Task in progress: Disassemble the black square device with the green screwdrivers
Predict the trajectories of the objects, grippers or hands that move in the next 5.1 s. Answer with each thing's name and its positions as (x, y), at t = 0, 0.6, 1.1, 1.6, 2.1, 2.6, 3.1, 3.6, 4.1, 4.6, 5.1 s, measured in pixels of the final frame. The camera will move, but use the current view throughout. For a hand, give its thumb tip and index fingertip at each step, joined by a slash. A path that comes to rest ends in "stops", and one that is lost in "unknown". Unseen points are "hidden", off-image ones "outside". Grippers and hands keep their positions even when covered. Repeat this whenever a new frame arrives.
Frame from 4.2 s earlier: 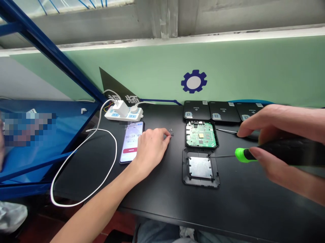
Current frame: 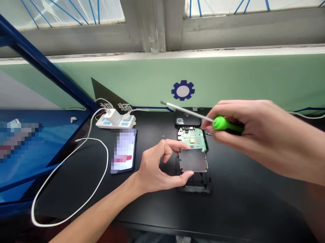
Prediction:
bright green and black screwdriver: (217, 123) (208, 119) (223, 114) (222, 112) (218, 110) (200, 118) (201, 117) (216, 138) (214, 157) (217, 157) (215, 161)
notched silver metal plate: (193, 161) (191, 143) (204, 139) (202, 137) (198, 136) (183, 141) (179, 141) (182, 144) (189, 153) (194, 154) (196, 156)
left hand: (192, 174)/(165, 166) (178, 154)/(165, 124) (178, 141)/(164, 125) (182, 145)/(175, 143) (178, 141)/(177, 139) (188, 159)/(179, 127) (188, 155)/(178, 130) (191, 159)/(181, 134) (196, 168)/(190, 143) (195, 168)/(192, 143) (195, 173)/(193, 145)
right hand: (209, 131)/(215, 138) (192, 137)/(204, 140) (207, 132)/(221, 138) (205, 128)/(215, 136) (201, 127)/(206, 133) (186, 133)/(194, 139) (183, 125)/(189, 132) (193, 150)/(193, 132) (195, 162)/(193, 144) (200, 160)/(197, 145) (198, 162)/(197, 147)

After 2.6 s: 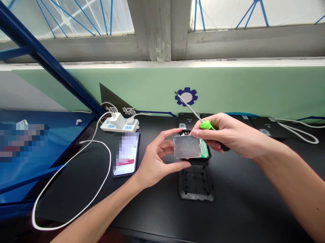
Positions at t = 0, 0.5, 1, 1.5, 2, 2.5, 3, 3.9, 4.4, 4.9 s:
bright green and black screwdriver: (204, 125) (205, 123) (219, 144) (218, 163) (220, 164) (219, 168) (233, 152) (240, 148) (242, 149) (242, 150)
notched silver metal plate: (187, 146) (182, 146) (186, 149) (192, 159) (197, 160) (200, 162) (211, 145) (217, 141) (233, 136) (236, 137)
left hand: (192, 164)/(183, 132) (191, 161)/(181, 136) (194, 164)/(185, 139) (199, 174)/(193, 149) (199, 174)/(195, 148) (199, 179)/(196, 150) (187, 171)/(187, 170) (184, 170)/(187, 171) (186, 156)/(181, 168) (186, 157)/(188, 157)
right hand: (190, 139)/(197, 144) (188, 131)/(192, 138) (197, 156)/(196, 138) (198, 167)/(197, 150) (203, 166)/(200, 151) (201, 168)/(200, 153) (209, 153)/(214, 143) (218, 148)/(216, 141) (240, 135)/(222, 134) (242, 135)/(223, 135)

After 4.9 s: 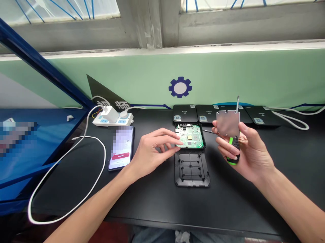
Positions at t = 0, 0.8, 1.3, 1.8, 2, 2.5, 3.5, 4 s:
notched silver metal plate: (228, 125) (226, 127) (228, 126) (229, 126) (229, 125) (236, 124) (232, 128) (225, 129)
left hand: (179, 148)/(181, 148) (178, 162)/(181, 163) (179, 162)/(179, 163) (181, 161)/(184, 163) (181, 162)/(183, 163) (180, 166)/(181, 166) (181, 161)/(181, 162) (181, 160)/(182, 163)
right hand: (234, 122)/(216, 124) (232, 125)/(213, 126) (233, 123)/(213, 125) (235, 122)/(215, 125) (236, 121)/(215, 124) (246, 120)/(216, 124) (244, 127)/(215, 128) (233, 127)/(210, 136)

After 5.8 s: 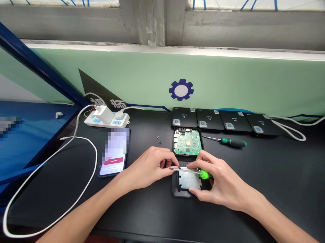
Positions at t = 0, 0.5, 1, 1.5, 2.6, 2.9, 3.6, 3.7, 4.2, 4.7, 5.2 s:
bright green and black screwdriver: (203, 174) (201, 173) (201, 174) (202, 174) (222, 141) (219, 145) (219, 147) (219, 148) (218, 150) stops
left hand: (176, 169)/(177, 172) (174, 170)/(177, 172) (176, 169)/(178, 172) (175, 170)/(178, 173) (161, 157)/(161, 159) (158, 147)/(160, 145) (161, 142)/(162, 144) (160, 142)/(162, 145) (159, 143)/(163, 146) (159, 143)/(162, 146) (170, 146)/(170, 149)
right hand: (194, 187)/(187, 171) (193, 186)/(185, 171) (193, 186)/(186, 171) (193, 187)/(186, 172) (225, 143)/(216, 135) (221, 146)/(214, 137) (221, 147)/(213, 137) (221, 147)/(213, 138) (220, 149)/(211, 139) (220, 149)/(211, 140) (217, 151)/(209, 142)

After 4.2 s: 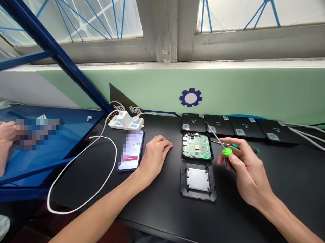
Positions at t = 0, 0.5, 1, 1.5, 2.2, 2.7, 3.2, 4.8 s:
bright green and black screwdriver: (226, 152) (225, 153) (225, 153) (223, 155) (222, 156) (225, 160) (189, 162) hidden
tiny screw: hidden hidden (180, 147) (173, 140) (174, 140) (179, 145) hidden (174, 141)
left hand: (170, 145)/(173, 147) (170, 144)/(173, 148) (180, 147)/(180, 150) (175, 137)/(172, 143) (173, 139)/(172, 139) (168, 135)/(185, 137) (167, 133)/(190, 144) (177, 140)/(178, 145)
right hand: (229, 151)/(220, 142) (228, 152)/(219, 143) (226, 153)/(217, 144) (221, 155)/(215, 148) (219, 155)/(214, 148) (212, 159)/(212, 154) (188, 155)/(175, 155) unknown

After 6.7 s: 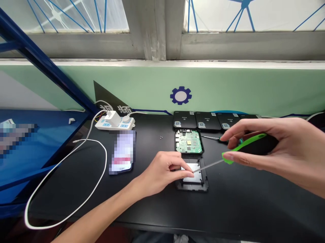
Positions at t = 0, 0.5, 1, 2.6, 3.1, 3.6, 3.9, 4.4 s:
bright green and black screwdriver: (231, 156) (228, 161) (222, 162) hidden hidden (233, 164) (234, 166) (232, 168)
tiny screw: (193, 172) (204, 172) (203, 171) (203, 169) (201, 169) (202, 170) (203, 171) (202, 174)
left hand: (196, 174)/(193, 175) (205, 174)/(201, 174) (205, 175)/(202, 174) (202, 174)/(202, 169) (199, 171)/(200, 170) (199, 171)/(203, 171) (200, 173)/(205, 171) (201, 174)/(204, 174)
right hand: (225, 154)/(228, 142) (233, 166)/(230, 161) (225, 168)/(231, 170) unknown

